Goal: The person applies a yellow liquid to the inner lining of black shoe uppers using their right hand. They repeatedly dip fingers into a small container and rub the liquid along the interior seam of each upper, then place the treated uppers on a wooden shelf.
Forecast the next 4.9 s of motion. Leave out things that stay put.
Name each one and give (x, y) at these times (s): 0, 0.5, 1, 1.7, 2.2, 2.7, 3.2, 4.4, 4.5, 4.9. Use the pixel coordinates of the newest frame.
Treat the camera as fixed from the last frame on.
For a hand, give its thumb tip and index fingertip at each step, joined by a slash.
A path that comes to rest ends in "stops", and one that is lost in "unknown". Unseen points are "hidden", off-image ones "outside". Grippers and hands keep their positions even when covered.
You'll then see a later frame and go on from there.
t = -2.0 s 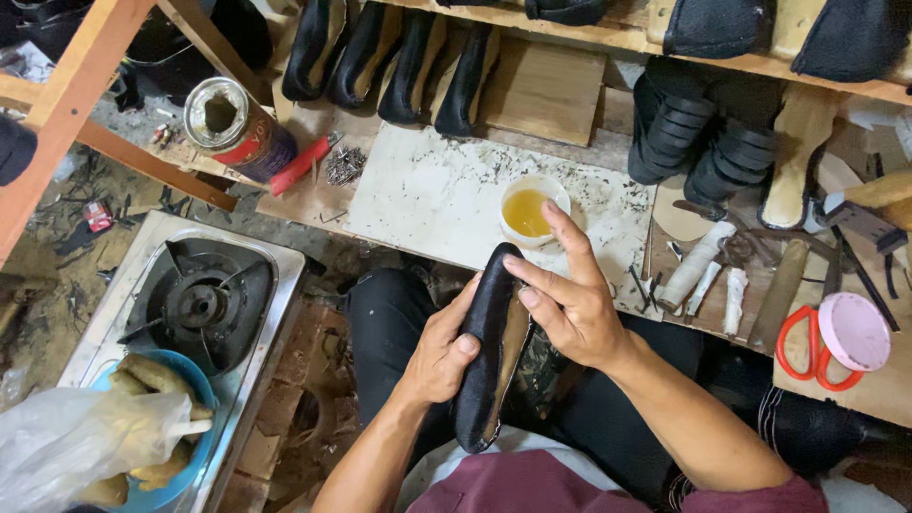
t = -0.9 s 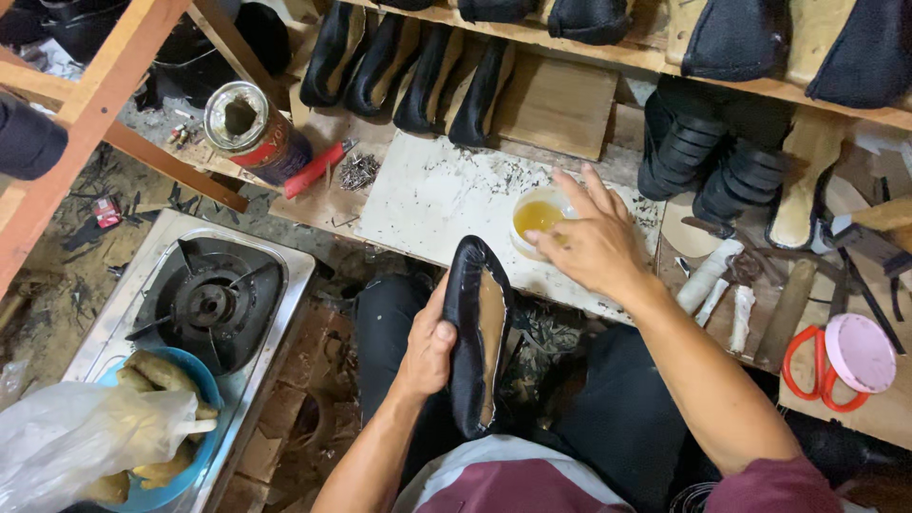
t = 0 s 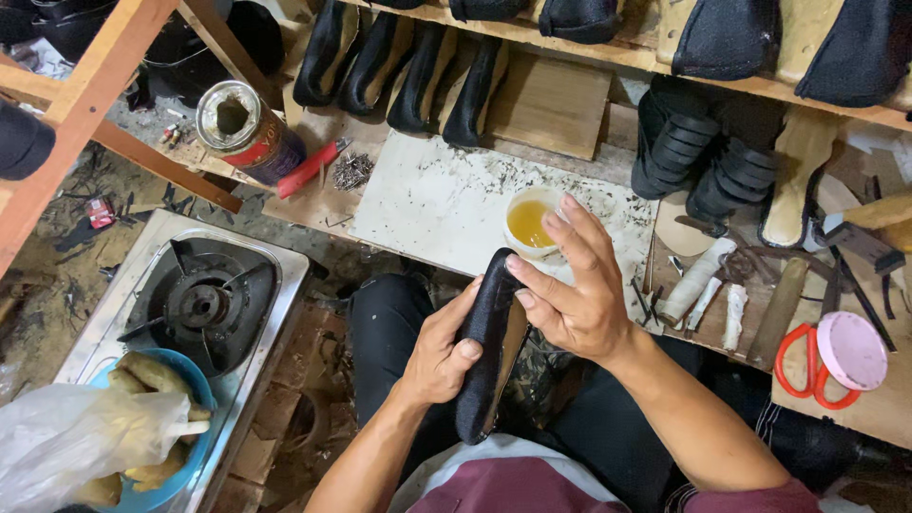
black shoe upper on a wooden last: (490, 345) (489, 344) (481, 336) (449, 326) (475, 340) (484, 348) (482, 345) (439, 297) (449, 297) (477, 288)
left hand: (476, 348)/(481, 277) (479, 337)/(480, 272) (465, 320)/(474, 259) (412, 292)/(438, 269) (455, 311)/(464, 266) (466, 310)/(482, 270) (462, 298)/(486, 263) (399, 312)/(426, 272) (411, 310)/(429, 265) (447, 317)/(448, 260)
right hand: (523, 291)/(510, 263) (516, 294)/(506, 269) (505, 306)/(492, 282) (514, 268)/(528, 235) (502, 333)/(483, 302) (520, 305)/(502, 293) (505, 337)/(489, 328) (521, 260)/(541, 252) (522, 250)/(540, 250) (488, 377)/(465, 331)

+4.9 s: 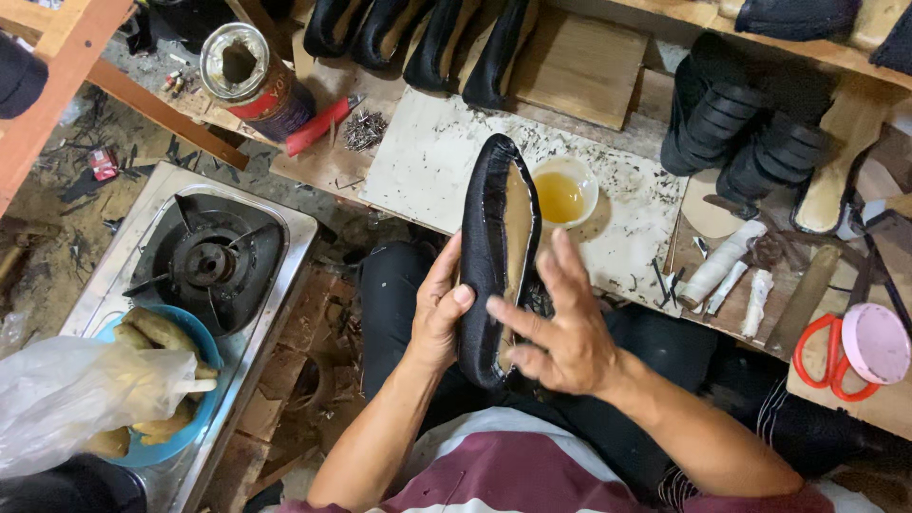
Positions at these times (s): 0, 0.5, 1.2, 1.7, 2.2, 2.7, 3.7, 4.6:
black shoe upper on a wooden last: (499, 261) (506, 261) (503, 262) (471, 266) (475, 245) (507, 248) (510, 269) (518, 275)
left hand: (468, 290)/(468, 230) (477, 294)/(478, 229) (476, 292)/(477, 230) (441, 285)/(451, 230) (447, 264)/(449, 214) (479, 262)/(481, 213) (487, 267)/(504, 228) (494, 263)/(517, 233)
right hand: (509, 354)/(487, 306) (518, 339)/(501, 313) (516, 319)/(502, 297) (538, 234)/(553, 208) (556, 251)/(553, 267) (527, 362)/(505, 335) (516, 368)/(491, 347) (520, 366)/(497, 338)

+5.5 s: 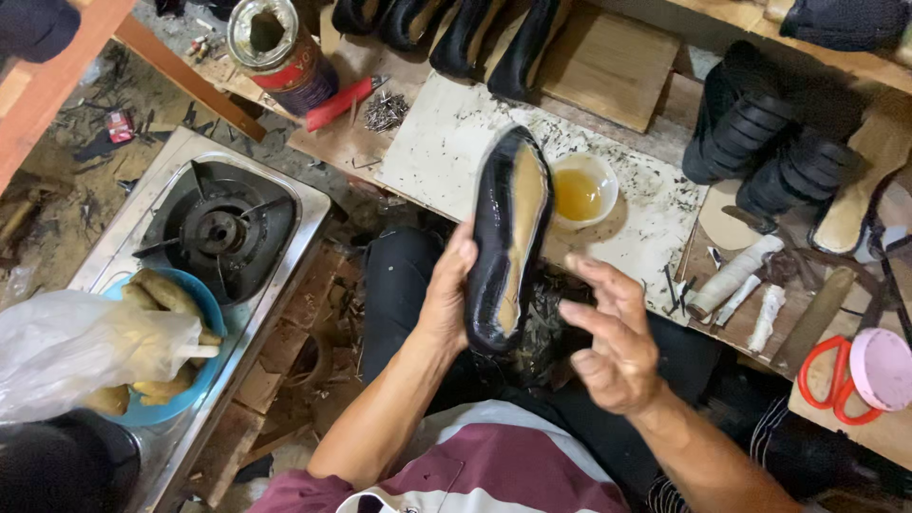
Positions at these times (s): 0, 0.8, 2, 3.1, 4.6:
black shoe upper on a wooden last: (509, 239) (480, 295) (521, 295) (517, 292) (510, 277)
left hand: (474, 244)/(497, 204) (441, 284)/(490, 238) (491, 296)/(515, 243) (489, 276)/(524, 229) (474, 267)/(494, 221)
right hand: (572, 362)/(558, 307) (554, 231)/(567, 194) (573, 253)/(567, 224) (577, 250)/(567, 221) (528, 312)/(518, 265)

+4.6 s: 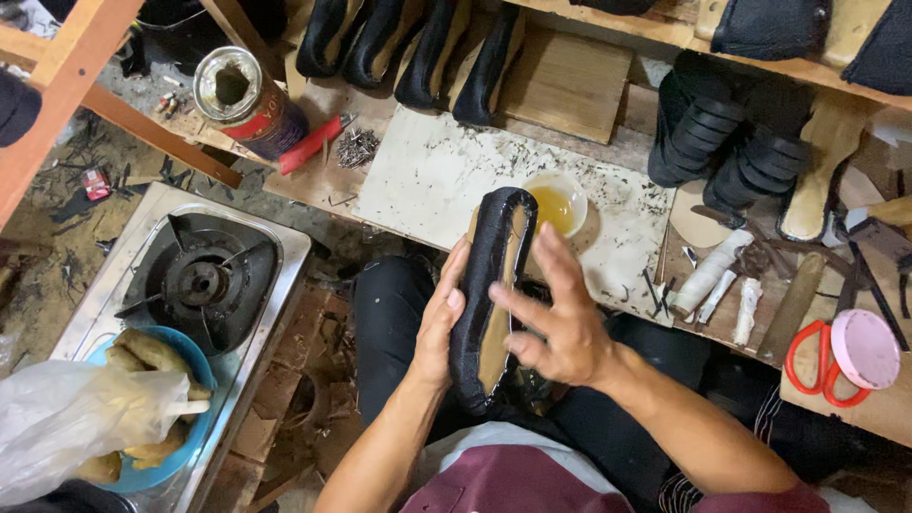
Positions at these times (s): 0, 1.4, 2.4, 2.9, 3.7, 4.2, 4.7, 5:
black shoe upper on a wooden last: (492, 299) (507, 309) (475, 298) (499, 286) (499, 292) (474, 295) (475, 284) (473, 285)
left hand: (454, 294)/(471, 245) (474, 305)/(491, 255) (436, 298)/(452, 249) (464, 292)/(478, 238) (463, 282)/(477, 240) (436, 281)/(462, 234) stops
right hand: (511, 332)/(497, 287) (529, 300)/(518, 274) (536, 235)/(554, 234) (506, 346)/(487, 309) (494, 351)/(476, 328) (541, 243)/(554, 236) (485, 364)/(470, 329) (477, 344)/(456, 318)

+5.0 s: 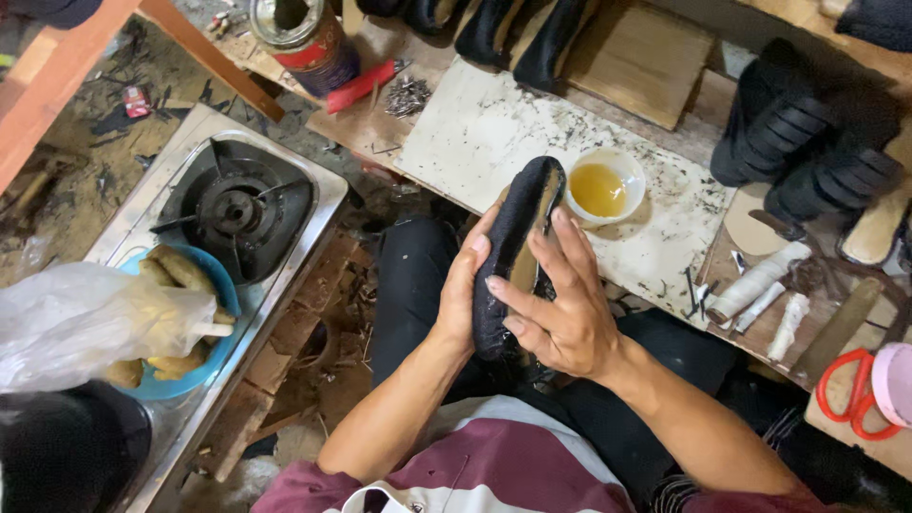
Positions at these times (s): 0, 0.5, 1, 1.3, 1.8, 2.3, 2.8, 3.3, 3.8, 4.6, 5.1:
black shoe upper on a wooden last: (516, 258) (506, 260) (509, 265) (510, 258) (515, 262) (515, 270) (529, 270) (535, 272) (524, 275) (513, 287) (527, 298)
left hand: (482, 240)/(512, 197) (469, 231)/(504, 199) (476, 238)/(504, 212) (476, 229)/(507, 208) (479, 232)/(509, 211) (485, 238)/(521, 209) (501, 269)/(512, 215) (497, 289)/(518, 221) (463, 299)/(510, 223) (447, 300)/(505, 233) (459, 319)/(513, 247)
right hand: (511, 319)/(495, 288) (522, 330)/(506, 311) (576, 226)/(600, 206) (572, 287)/(556, 275) (513, 356)/(493, 330) (507, 375)/(491, 354) (536, 345)/(519, 321) (542, 325)/(530, 297) (594, 278)/(582, 253) (601, 268)/(596, 228) (608, 252)/(602, 220)

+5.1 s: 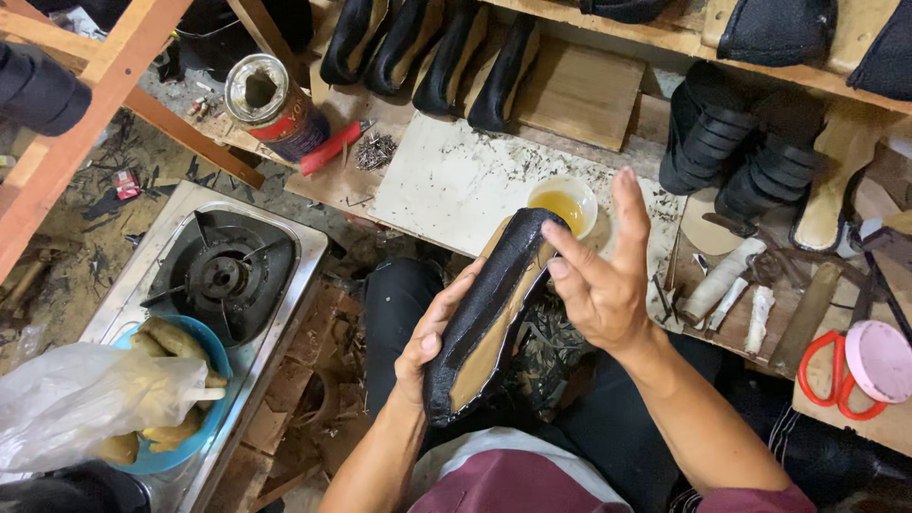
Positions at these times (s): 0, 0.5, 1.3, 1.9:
black shoe upper on a wooden last: (493, 313) (465, 296) (488, 283) (471, 290)
left hand: (430, 340)/(477, 269) (410, 300)/(458, 244) (435, 286)/(472, 240) (421, 283)/(463, 238)
right hand: (559, 262)/(548, 233) (549, 243)/(556, 238) (508, 314)/(489, 272) (541, 242)/(560, 216)

